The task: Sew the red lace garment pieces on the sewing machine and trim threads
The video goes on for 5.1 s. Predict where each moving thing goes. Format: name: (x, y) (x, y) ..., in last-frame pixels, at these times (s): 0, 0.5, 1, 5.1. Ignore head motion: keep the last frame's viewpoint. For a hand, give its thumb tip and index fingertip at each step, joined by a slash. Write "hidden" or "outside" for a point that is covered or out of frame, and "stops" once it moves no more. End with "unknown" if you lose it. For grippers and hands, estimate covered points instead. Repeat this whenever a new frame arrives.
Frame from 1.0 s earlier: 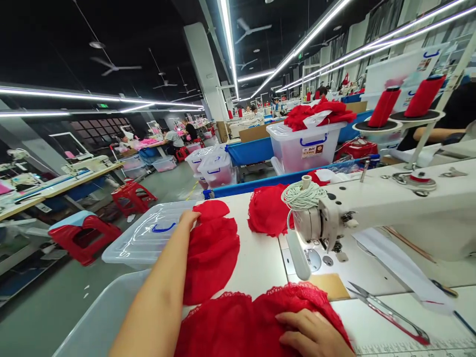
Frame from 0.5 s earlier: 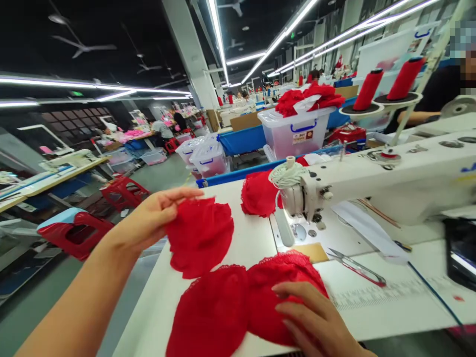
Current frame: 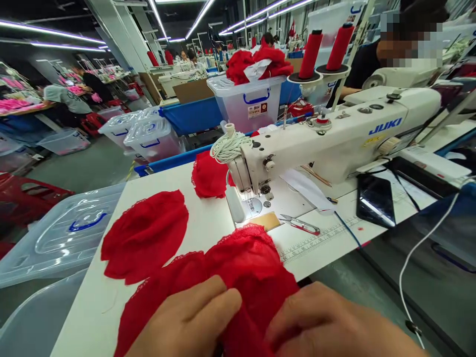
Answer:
red lace garment piece: (244, 332) (266, 270) (301, 254) hidden
stack of red lace pieces: (251, 266) (251, 266) (251, 266) outside
right hand: (298, 354)/(271, 338) (273, 242)/(266, 242) (293, 226)/(290, 230) unknown

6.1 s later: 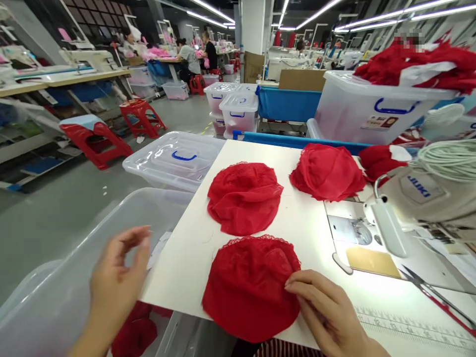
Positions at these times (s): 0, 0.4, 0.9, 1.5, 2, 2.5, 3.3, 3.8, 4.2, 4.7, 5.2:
red-handled thread snips: (439, 298) (439, 298) (439, 298) (439, 298) (439, 298) (439, 298) (439, 298) (439, 298) (439, 298) (428, 293) (412, 290)
sheer red lace garment piece: hidden hidden (254, 196) (260, 202) (332, 253) (366, 291) (446, 337) (434, 326) (428, 316) (388, 294) (391, 298)
red lace garment piece: (251, 288) (254, 269) (253, 154) stops
left hand: (153, 242)/(151, 231) (259, 223)/(256, 218) (255, 127)/(252, 128) (290, 188)/(284, 189) (368, 216)/(342, 215) (404, 259)/(382, 258) (441, 282)/(415, 281) (419, 266)/(401, 273) (418, 270)/(391, 272) (401, 252)/(374, 258) (415, 264)/(395, 271)
right hand: (306, 298)/(287, 292) (325, 297)/(310, 304) (307, 281)/(308, 285) (319, 290)/(313, 291) (391, 275)/(360, 234) (438, 292)/(413, 275) (442, 255)/(434, 268) (434, 252)/(423, 264) (469, 261)/(447, 265) (457, 305)/(452, 294) (453, 300)/(444, 322)

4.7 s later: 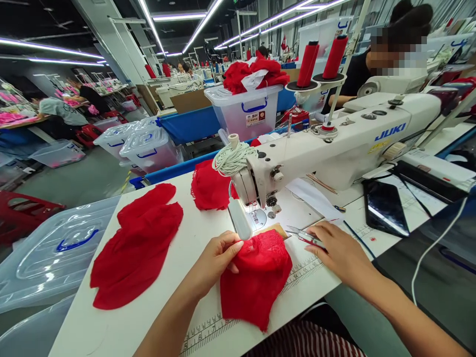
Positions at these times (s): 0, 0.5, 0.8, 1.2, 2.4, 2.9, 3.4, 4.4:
red-handled thread snips: (308, 238) (280, 255) (271, 255) (271, 256) (271, 255) (270, 256) (270, 256) (281, 247)
left hand: (248, 241)/(237, 256) (256, 245)/(255, 256) (254, 245)/(254, 258) (256, 244)/(256, 257) (255, 245)/(255, 260) (256, 246)/(257, 262) (255, 245)/(256, 259) (258, 247)/(261, 259)
right hand: (310, 242)/(308, 235) (277, 258)/(282, 276) (270, 258)/(278, 275) (269, 256)/(276, 272) (270, 258)/(275, 277) (269, 260)/(275, 276) (270, 259)/(278, 278) (279, 244)/(271, 248)

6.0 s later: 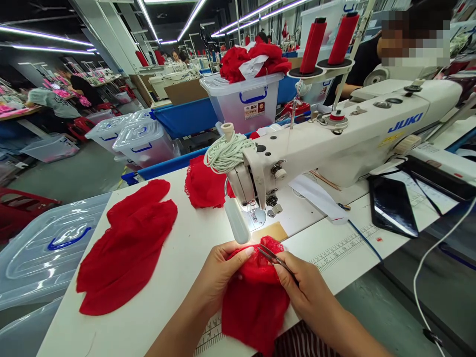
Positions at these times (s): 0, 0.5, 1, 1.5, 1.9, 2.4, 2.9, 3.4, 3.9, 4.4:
red-handled thread snips: (275, 259) (273, 258) (273, 255) (270, 255) (286, 246) (307, 229) (281, 246) (279, 246) (281, 245) (272, 249)
left hand: (256, 249)/(256, 258) (255, 249)/(256, 259) (256, 251)/(256, 261) (255, 248)/(254, 259) (261, 253)/(263, 260) (255, 246)/(250, 269) (251, 245)/(244, 259) (260, 252)/(258, 258) (259, 250)/(255, 259) (260, 251)/(262, 252)
right hand: (276, 264)/(279, 280) (275, 264)/(277, 280) (273, 258)/(282, 278) (274, 259)/(279, 280) (270, 242)/(275, 256) (299, 227)/(289, 215) (270, 248)/(275, 257) (268, 247)/(266, 251) (274, 243)/(274, 254) (275, 252)/(268, 243)

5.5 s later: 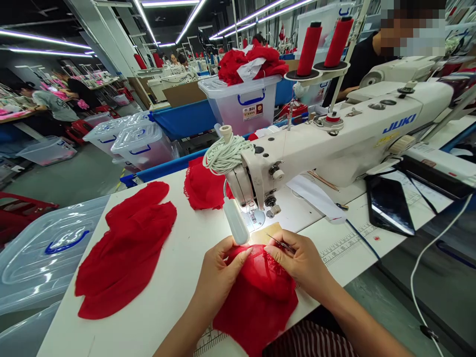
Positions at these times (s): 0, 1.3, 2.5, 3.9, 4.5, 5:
red-handled thread snips: (282, 245) (285, 245) (280, 253) (272, 260) (274, 254) (265, 254)
left hand: (250, 249)/(246, 256) (249, 246)/(243, 262) (257, 260)/(255, 263) (255, 255)/(255, 258) (259, 257)/(258, 266) (260, 256)/(258, 263)
right hand: (270, 246)/(273, 254) (273, 242)/(274, 255) (270, 249)/(270, 255) (269, 260)/(272, 276) (269, 256)/(275, 275) (272, 255)/(266, 268)

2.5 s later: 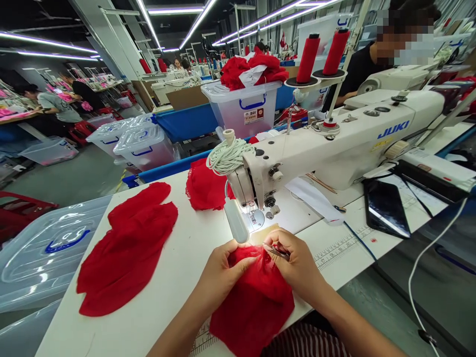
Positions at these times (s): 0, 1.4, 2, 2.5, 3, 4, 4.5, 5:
red-handled thread snips: (278, 252) (271, 259) (272, 253) (264, 253) (279, 245) (273, 259) stops
left hand: (256, 258)/(254, 262) (254, 253)/(254, 257) (258, 255)/(257, 264) (259, 255)/(257, 262) (250, 246)/(251, 256) (257, 253)/(259, 255) stops
right hand: (269, 248)/(268, 254) (268, 258)/(270, 274) (267, 254)/(274, 273) (271, 254)/(265, 267) (269, 245)/(272, 259) (272, 259)/(273, 275) (271, 260)/(275, 277) (271, 257)/(277, 278)

